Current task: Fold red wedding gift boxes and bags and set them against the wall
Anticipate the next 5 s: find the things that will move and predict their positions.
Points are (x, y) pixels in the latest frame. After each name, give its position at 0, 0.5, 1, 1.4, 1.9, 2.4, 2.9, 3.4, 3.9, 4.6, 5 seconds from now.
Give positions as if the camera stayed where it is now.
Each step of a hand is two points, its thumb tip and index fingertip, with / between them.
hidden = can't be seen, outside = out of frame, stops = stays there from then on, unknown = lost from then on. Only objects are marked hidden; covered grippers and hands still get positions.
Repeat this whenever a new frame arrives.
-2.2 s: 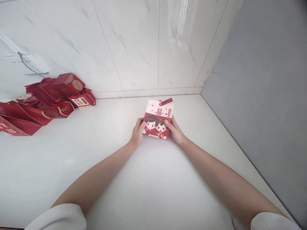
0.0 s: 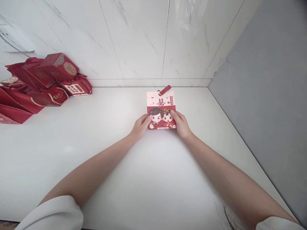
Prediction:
left hand: (153, 115)/(155, 120) (153, 115)/(155, 120) (153, 115)/(155, 120) (152, 115)/(155, 119) (153, 115)/(155, 120) (153, 115)/(154, 120) (153, 115)/(154, 120) (153, 115)/(154, 121) (154, 115)/(155, 120) (151, 118)/(150, 118) (149, 117)/(149, 109)
right hand: (171, 110)/(165, 114) (171, 110)/(165, 114) (171, 110)/(165, 114) (171, 110)/(165, 114) (171, 110)/(165, 115) (171, 109)/(166, 114) (171, 109)/(165, 114) (171, 109)/(165, 113) (171, 109)/(164, 112) (169, 114)/(169, 110) (171, 116)/(168, 105)

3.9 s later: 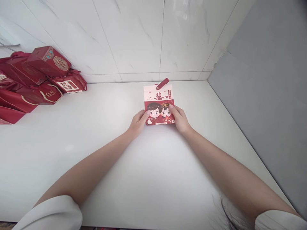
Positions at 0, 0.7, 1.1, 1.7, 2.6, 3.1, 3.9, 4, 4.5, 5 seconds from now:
pink and red cartoon couple gift bag: (159, 105) (160, 104) (157, 104) (150, 113) (149, 110) (150, 100) (156, 105) (156, 105) (142, 104) (155, 110)
left hand: (151, 110)/(152, 116) (148, 114)/(147, 113) (145, 113)/(146, 104) (156, 124)/(138, 96) (140, 111)/(151, 105) (138, 105)/(141, 98) (143, 107)/(149, 102) (142, 106)/(148, 103) (140, 107)/(151, 107) (133, 104)/(152, 108)
right hand: (169, 104)/(162, 107) (167, 109)/(167, 104) (168, 111)/(166, 100) (156, 128)/(153, 111) (158, 124)/(158, 101) (158, 118)/(166, 97) (165, 107)/(163, 106) (167, 107)/(163, 105) (170, 108)/(162, 103) unknown

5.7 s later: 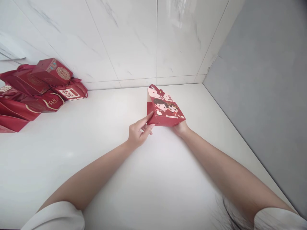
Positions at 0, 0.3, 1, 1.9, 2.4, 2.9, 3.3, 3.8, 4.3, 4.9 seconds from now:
pink and red cartoon couple gift bag: (163, 109) (162, 110) (160, 111) (150, 113) (154, 117) (152, 116) (137, 104) (152, 105) (154, 113) (170, 173)
left hand: (152, 125)/(152, 114) (152, 127)/(153, 114) (155, 130)/(150, 112) unknown
right hand: (170, 108)/(161, 105) (172, 111)/(160, 102) (162, 116)/(158, 109) (160, 122)/(153, 110) (154, 127)/(160, 106) (155, 125)/(166, 100) (159, 117)/(164, 100) (161, 112)/(159, 111) (172, 109)/(169, 105) (163, 113)/(157, 120)

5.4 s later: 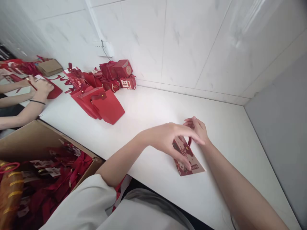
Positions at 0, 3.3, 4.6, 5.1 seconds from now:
pink and red cartoon couple gift bag: (186, 157) (37, 141) (61, 146) (61, 146)
left hand: (192, 163)/(203, 144) (53, 135)/(21, 143) unknown
right hand: (193, 116)/(186, 122) (186, 123)/(184, 126) (183, 121)/(181, 125) (183, 120)/(180, 124)

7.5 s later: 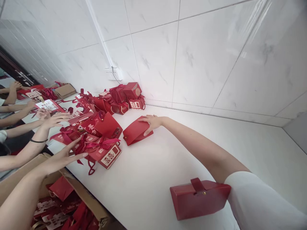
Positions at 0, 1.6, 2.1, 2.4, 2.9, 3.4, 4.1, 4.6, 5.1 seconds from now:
plain red gift bag with strap: (199, 201) (199, 201) (199, 201) (200, 201) (208, 199) (225, 167) (229, 170) (231, 170) (229, 175)
plain red gift bag with strap: (137, 131) (267, 138) stops
red double-happiness box with ribbon: (107, 154) (107, 154) (195, 134) (192, 128) (183, 122) (214, 130) stops
right hand: (145, 137)/(138, 120) (239, 225)/(206, 174) (240, 221)/(209, 176) (223, 209)/(201, 178) (239, 187)/(237, 200) (247, 155)/(241, 162) (261, 164)/(258, 180) (260, 166)/(249, 176) (261, 170)/(231, 146)

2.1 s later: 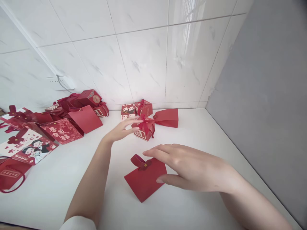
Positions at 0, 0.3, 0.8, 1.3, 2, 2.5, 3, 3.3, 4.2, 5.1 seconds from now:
plain red gift bag with strap: (145, 179) (146, 180) (154, 176) (164, 147) (165, 147) (165, 147) (163, 151) (169, 146) (168, 142) (166, 152)
red double-happiness box with ribbon: (144, 129) (144, 125) (135, 121) (139, 121) stops
left hand: (139, 128)/(142, 121) (146, 128)/(148, 118) (138, 125)/(133, 115) (158, 138)/(159, 144) (161, 137)/(158, 146) (161, 134)/(157, 145) (160, 135)/(154, 142) (165, 134)/(164, 136) (168, 129)/(166, 127) unknown
right hand: (162, 178)/(145, 156) (156, 175)/(144, 161) (168, 157)/(168, 166) (172, 133)/(171, 139) (175, 136)/(177, 147) (173, 137)/(172, 147) (172, 139)/(158, 130) (175, 141)/(159, 127) (176, 138)/(161, 119) (175, 151)/(159, 130)

